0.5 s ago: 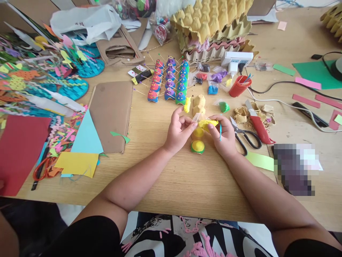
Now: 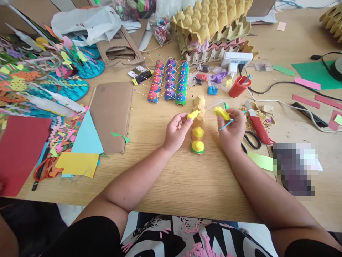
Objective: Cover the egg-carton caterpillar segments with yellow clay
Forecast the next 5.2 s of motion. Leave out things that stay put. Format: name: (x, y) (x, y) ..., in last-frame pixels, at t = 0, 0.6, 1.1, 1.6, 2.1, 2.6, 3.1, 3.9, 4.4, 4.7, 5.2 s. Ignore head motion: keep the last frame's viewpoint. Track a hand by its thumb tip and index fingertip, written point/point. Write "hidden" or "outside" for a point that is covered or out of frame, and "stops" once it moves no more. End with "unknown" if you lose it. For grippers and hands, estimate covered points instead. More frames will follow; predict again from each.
small piece of yellow clay: (193, 114) (192, 114) (196, 122) (202, 126) (206, 126) (209, 127) (208, 127) (199, 125) (201, 129) (191, 121) (185, 117)
thin blue sculpting stick: (228, 124) (218, 133) (214, 131) (212, 134) (216, 136) (214, 137) (216, 139) (218, 137) (212, 138) (206, 136) (207, 134)
left hand: (193, 118)/(191, 117) (193, 116)/(190, 116) (185, 114)/(192, 124) (199, 123)/(200, 126) (202, 129)/(206, 125) (198, 137)/(210, 127) (204, 132)/(207, 119) (198, 127)/(202, 123) (200, 133)/(203, 127) (194, 122)/(192, 121) (187, 119)/(184, 118)
right hand: (217, 115)/(223, 112) (211, 120)/(209, 124) (203, 124)/(205, 116) (199, 129)/(204, 132) (205, 129)/(202, 127) (199, 131)/(201, 131) (205, 128)/(198, 130) (206, 130)/(200, 123) (198, 131)/(194, 125) (195, 129)/(193, 119) (196, 129)/(194, 119)

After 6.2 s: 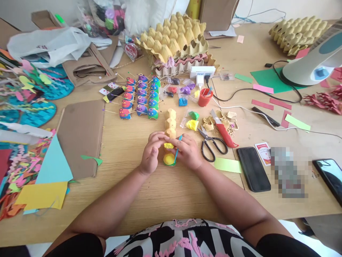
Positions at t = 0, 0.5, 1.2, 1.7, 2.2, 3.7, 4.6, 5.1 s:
small piece of yellow clay: (168, 146) (170, 145) (173, 140) (173, 141) (174, 136) (172, 140) (168, 139) (169, 143)
left hand: (152, 149)/(170, 143) (150, 145)/(170, 147) (140, 134)/(169, 137) (147, 137)/(170, 138) (149, 138)/(172, 132) (153, 138)/(172, 129) (166, 141)/(166, 139) (165, 142)/(167, 144)
right hand: (166, 146)/(161, 139) (166, 150)/(163, 141) (167, 144)/(172, 143) (165, 145)/(172, 145) (169, 140)/(175, 141) (163, 144)/(174, 142) (164, 146)/(166, 140) (162, 148)/(161, 138)

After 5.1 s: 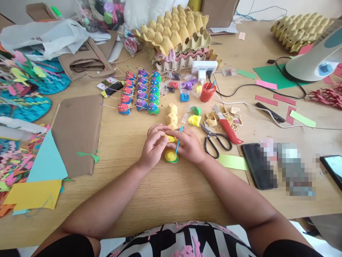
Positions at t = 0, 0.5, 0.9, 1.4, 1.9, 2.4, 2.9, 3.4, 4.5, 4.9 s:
small piece of yellow clay: (170, 138) (176, 131) (170, 138) (171, 136) stops
thin blue sculpting stick: (178, 144) (187, 141) (185, 142) (186, 141) (183, 142) (188, 142) (182, 143) (183, 142) (189, 141) (185, 140)
left hand: (167, 137)/(168, 140) (167, 137)/(170, 131) (174, 141)/(174, 133) (174, 138)/(171, 126) (172, 137)/(171, 135) (176, 139)/(174, 130) (169, 136)/(170, 135) (171, 136)/(173, 133) (173, 137)/(172, 126) (172, 136)/(173, 131)
right hand: (164, 144)/(162, 134) (173, 133)/(177, 136) (172, 137)/(178, 144) (172, 135)/(178, 141) (169, 139)/(173, 138) (173, 133)/(181, 142) (169, 139)/(176, 138) (168, 139)/(176, 139) (173, 132)/(181, 140) (171, 135)/(175, 137)

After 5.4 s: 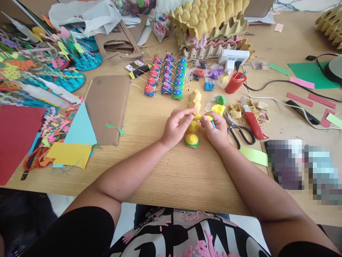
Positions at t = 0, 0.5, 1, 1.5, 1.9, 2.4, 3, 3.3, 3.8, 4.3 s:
small piece of yellow clay: (203, 118) (199, 120) (195, 120) (194, 122) (194, 123) (194, 121) (196, 117) stops
thin blue sculpting stick: (214, 127) (212, 129) (214, 128) (213, 130) (213, 129) (215, 129) (216, 130) (221, 125) (216, 126) (214, 127)
left hand: (193, 116)/(196, 110) (200, 123)/(200, 117) (200, 124)/(200, 116) (199, 124)/(201, 120) (199, 124)/(200, 119) (200, 124)/(201, 115) (196, 119)/(198, 115) stops
right hand: (200, 116)/(203, 125) (197, 119)/(200, 127) (200, 117)/(201, 126) (200, 118)/(200, 129) (198, 119)/(199, 129) (200, 115)/(202, 127) (205, 113)/(199, 124) (212, 109)/(203, 109) (204, 113)/(197, 116) (194, 119)/(196, 118)

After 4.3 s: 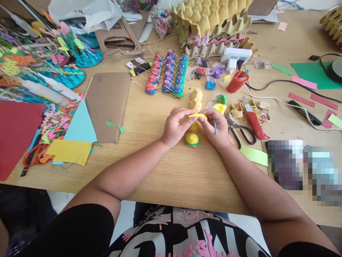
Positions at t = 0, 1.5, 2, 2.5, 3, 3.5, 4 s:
thin blue sculpting stick: (215, 126) (215, 128) (214, 127) (228, 123) (284, 173) (232, 139) (213, 130)
right hand: (195, 118)/(197, 117) (195, 117)/(198, 116) (194, 119)/(197, 116) (215, 108)/(213, 106) (261, 160)/(271, 160) (214, 136)/(219, 129) (196, 127)/(203, 109)

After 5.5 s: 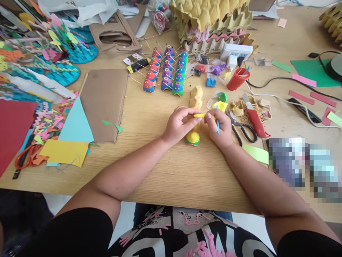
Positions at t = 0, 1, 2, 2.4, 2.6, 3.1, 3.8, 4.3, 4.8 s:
small piece of yellow clay: (199, 116) (199, 114) (196, 117) (195, 119) (195, 119) (203, 109) (204, 114) (209, 112) (218, 109)
thin blue sculpting stick: (218, 126) (218, 126) (215, 129) (215, 129) (217, 128) (228, 119) (215, 126) (219, 124) (226, 117)
left hand: (202, 117)/(199, 115) (200, 117)/(198, 105) (202, 121)/(204, 114) (201, 119)/(202, 117) (200, 119)/(200, 118) (195, 111)/(194, 110) (199, 115)/(199, 113) (196, 112)/(197, 111) (195, 110)/(195, 110)
right hand: (206, 114)/(205, 122) (209, 111)/(205, 124) (203, 116)/(203, 125) (201, 116)/(203, 126) (202, 115)/(203, 125) (218, 105)/(215, 106) (196, 118)/(199, 112) (203, 112)/(204, 109) (210, 106)/(212, 106)

